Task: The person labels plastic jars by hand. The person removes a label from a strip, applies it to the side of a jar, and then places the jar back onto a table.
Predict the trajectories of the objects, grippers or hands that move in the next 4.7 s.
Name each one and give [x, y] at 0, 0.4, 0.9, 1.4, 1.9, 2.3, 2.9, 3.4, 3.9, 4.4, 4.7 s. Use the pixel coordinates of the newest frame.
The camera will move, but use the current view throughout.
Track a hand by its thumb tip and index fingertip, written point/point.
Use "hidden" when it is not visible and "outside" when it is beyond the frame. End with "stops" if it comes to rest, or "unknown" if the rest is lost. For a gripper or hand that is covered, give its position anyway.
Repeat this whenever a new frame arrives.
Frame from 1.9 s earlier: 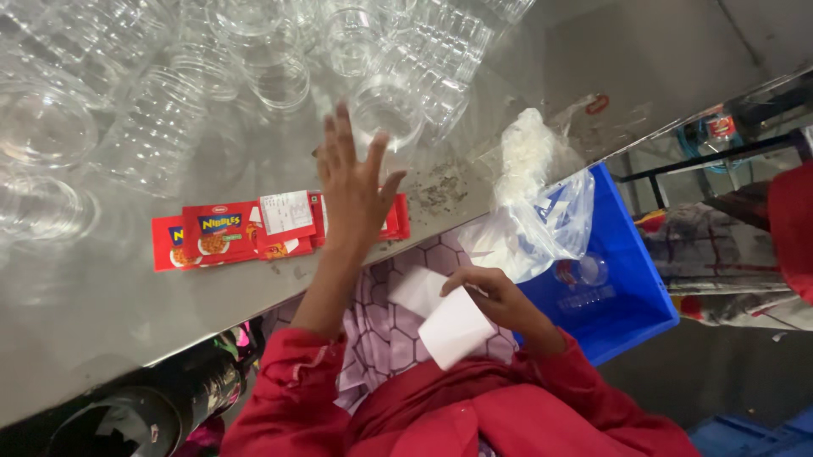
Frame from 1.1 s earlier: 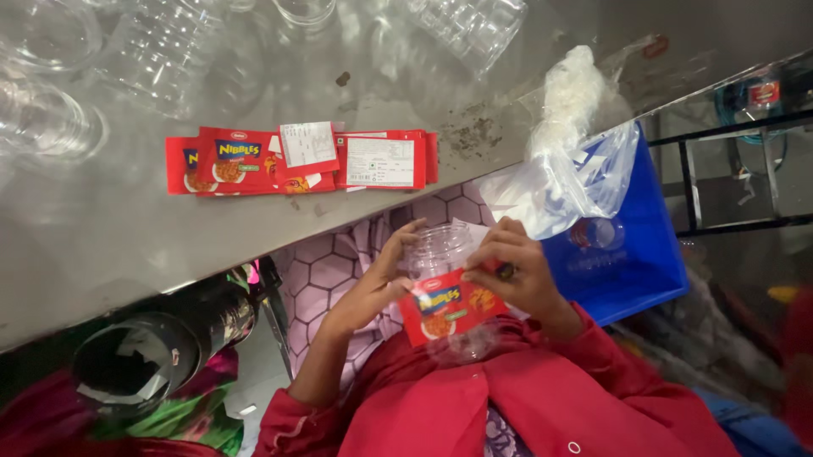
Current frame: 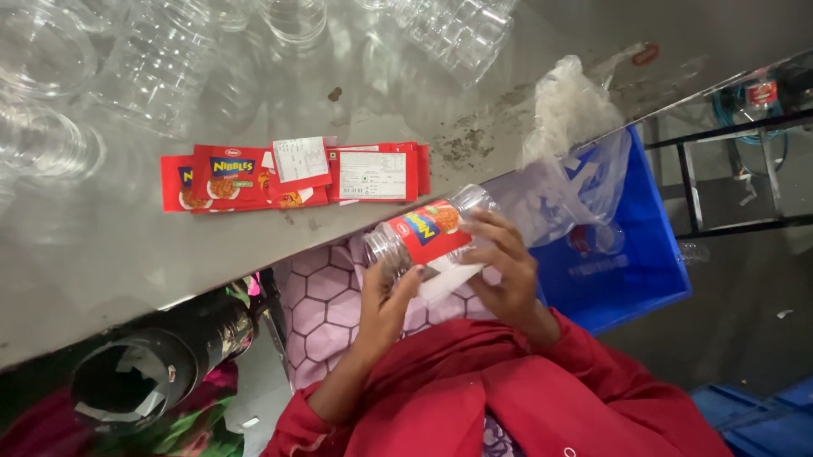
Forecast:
clear plastic jar: [432, 235] [438, 243] [624, 3] hidden hidden hidden hidden hidden hidden hidden hidden
red Nibbles label: [429, 234] [435, 244] outside hidden hidden hidden hidden hidden hidden hidden hidden
red Nibbles label: [301, 175] [301, 175] [304, 183] [440, 224] [431, 265] [428, 257] [383, 261] [355, 245] [394, 270] [402, 271] [437, 260]
left hand: [415, 274]/[420, 255] [429, 280]/[423, 280] [370, 219]/[376, 184] [452, 260]/[446, 242] [451, 263]/[448, 253] [451, 266]/[447, 254] [347, 247]/[340, 229] [445, 259]/[436, 232] [449, 254]/[448, 244] [456, 258]/[458, 245] [461, 252]/[458, 244]
right hand: [456, 267]/[462, 256] [482, 249]/[485, 179] [539, 152]/[616, 118] [466, 221]/[464, 217] [467, 240]/[458, 244] [459, 254]/[455, 245] [436, 277]/[433, 260] [454, 248]/[461, 242] [453, 248]/[451, 240] [464, 250]/[466, 238] [514, 209]/[507, 215]

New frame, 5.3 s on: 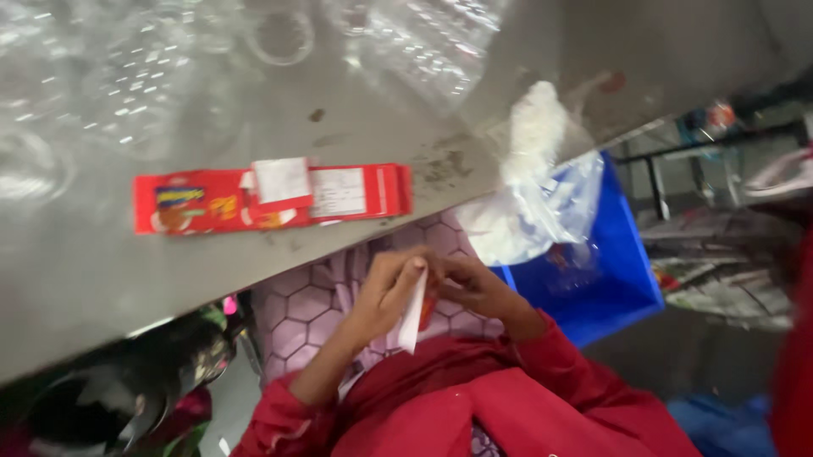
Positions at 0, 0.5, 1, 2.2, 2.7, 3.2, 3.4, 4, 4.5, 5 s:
clear plastic jar: [133, 86] [140, 77] [273, 205] [427, 309] [405, 242] [412, 264] [412, 264] [373, 303] hidden hidden
red Nibbles label: [419, 302] [419, 289] [413, 293] [438, 310] [405, 247] [415, 262] [416, 261] [391, 299] hidden hidden
red Nibbles label: hidden hidden hidden hidden hidden hidden hidden [443, 320] [462, 245] [420, 282]
left hand: [416, 262]/[430, 283] [185, 147]/[113, 96] [330, 231]/[272, 160] [401, 329]/[393, 269] [395, 287]/[396, 273] [398, 302]/[414, 292] [397, 304]/[412, 288] [390, 340]/[384, 326] [463, 422]/[512, 423] [541, 361]/[562, 317]
right hand: [441, 290]/[429, 268] [451, 271]/[444, 267] [442, 273]/[433, 269] [452, 287]/[457, 274] [443, 274]/[461, 233] [451, 288]/[457, 278] [447, 284]/[454, 273] [466, 316]/[457, 311] [480, 211]/[466, 208] [464, 270]/[447, 266]

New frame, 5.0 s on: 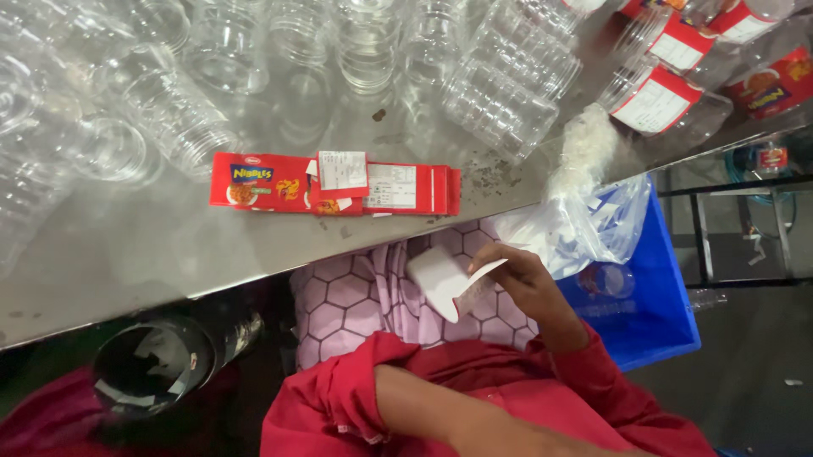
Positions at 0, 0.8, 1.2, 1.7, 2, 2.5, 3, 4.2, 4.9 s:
red Nibbles label: [451, 282] [519, 355] [429, 267] [435, 275] [435, 282] [427, 283] [389, 278] [376, 299] [391, 299]
left hand: [577, 362]/[601, 321] [505, 347]/[512, 319] [456, 294]/[452, 290] [448, 287]/[445, 277] [445, 290]/[441, 280] [438, 288]/[436, 276] [354, 259]/[348, 244] [444, 291]/[445, 280] [459, 294]/[455, 284]
right hand: [496, 274]/[479, 269] [490, 322]/[480, 311] [472, 288]/[472, 281] [449, 280]/[454, 269] [473, 246]/[464, 255] [451, 272]/[449, 269] [426, 336]/[413, 306] [447, 288]/[444, 276] [472, 268]/[464, 270]

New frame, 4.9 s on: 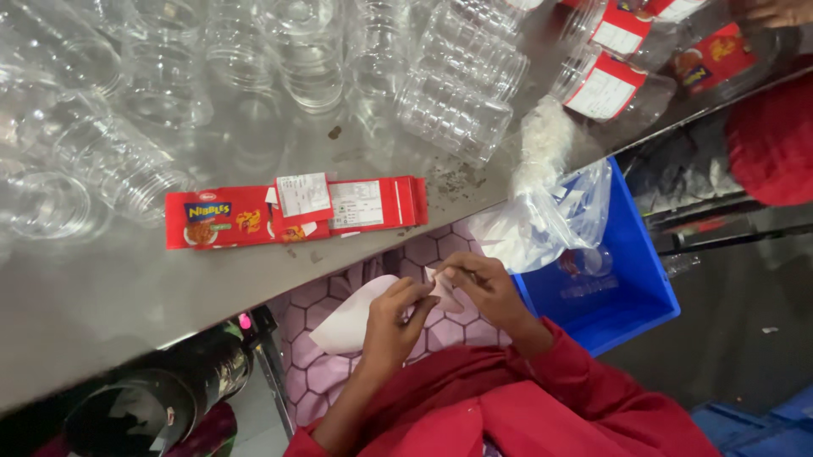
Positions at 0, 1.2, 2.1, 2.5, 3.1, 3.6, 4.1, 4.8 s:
clear plastic jar: [453, 117] [453, 117] [469, 136] [371, 186] [442, 321] [443, 329] [452, 323] [458, 327]
red Nibbles label: [368, 311] [404, 307] [426, 323] [446, 286] [438, 357] [444, 331] [448, 322] [459, 329]
left hand: [436, 300]/[431, 289] [382, 266]/[403, 284] [426, 134]/[420, 117] [387, 223]/[347, 185] [420, 300]/[403, 256] [424, 344]/[412, 273] [413, 336]/[408, 288] [416, 355]/[400, 332]
right hand: [448, 271]/[440, 274] [632, 179]/[612, 174] [454, 351]/[443, 349] [473, 296]/[460, 288] [458, 317]/[454, 304] [463, 300]/[468, 291] [462, 293]/[459, 283] [478, 292]/[461, 268]

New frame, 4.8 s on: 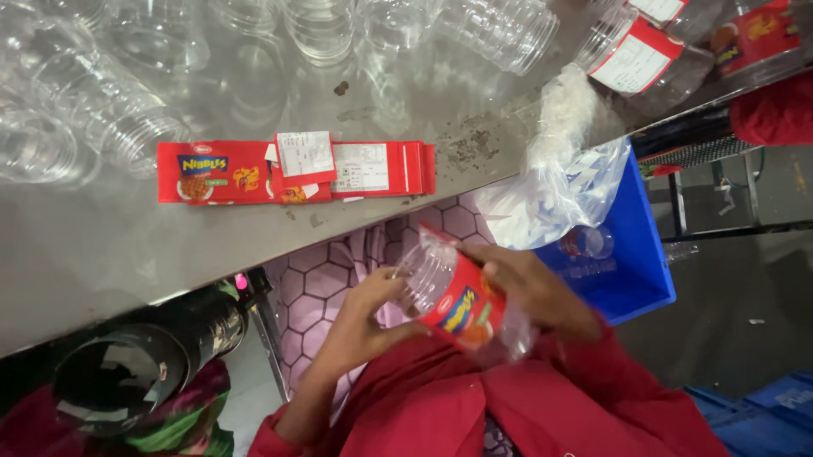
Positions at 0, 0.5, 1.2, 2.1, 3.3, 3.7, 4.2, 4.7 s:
clear plastic jar: [464, 302] [437, 221] [425, 240] hidden hidden hidden hidden hidden
red Nibbles label: [465, 305] [423, 227] [429, 234] hidden hidden hidden hidden hidden
red Nibbles label: [282, 171] [282, 171] [282, 171] [306, 177] [438, 242] [403, 253] [400, 255] [425, 262]
left hand: [421, 328]/[405, 305] [408, 277]/[397, 250] [436, 285]/[407, 271] [374, 207]/[384, 177] [453, 263]/[445, 244] [441, 271]/[440, 261] [441, 273]/[441, 264] [428, 265]/[413, 268]
right hand: [487, 268]/[471, 243] [485, 254]/[513, 223] [458, 263]/[481, 195] [453, 214]/[459, 171] [458, 247]/[457, 241] [444, 268]/[444, 260] [451, 273]/[448, 261] [550, 193]/[534, 199]

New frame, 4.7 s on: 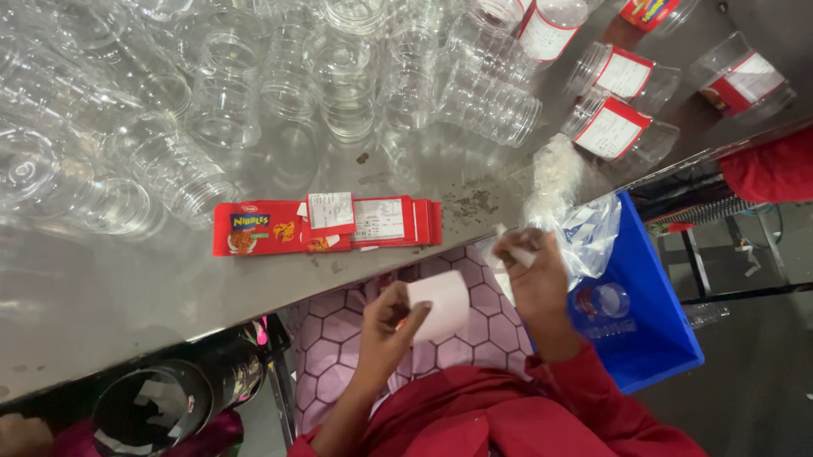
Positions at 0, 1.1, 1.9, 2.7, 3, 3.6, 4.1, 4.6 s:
clear plastic jar: [348, 102] [348, 102] [348, 102] [326, 179] [287, 255] [439, 290] [442, 300] [444, 336]
red Nibbles label: [429, 307] [397, 325] [421, 325] [476, 327] [480, 325] [534, 271] [534, 272] [452, 353]
left hand: [430, 308]/[417, 311] [447, 310]/[443, 302] [398, 281]/[414, 304] [377, 219]/[325, 185] [366, 292]/[306, 281] [434, 324]/[409, 254] [443, 322]/[387, 247] [411, 327]/[418, 277]
right hand: [538, 242]/[525, 248] [454, 302]/[448, 294] [574, 260]/[568, 241] [481, 296]/[467, 295] [482, 294]/[472, 296] [517, 262]/[500, 254] [510, 275]/[515, 264] [457, 333]/[465, 320]

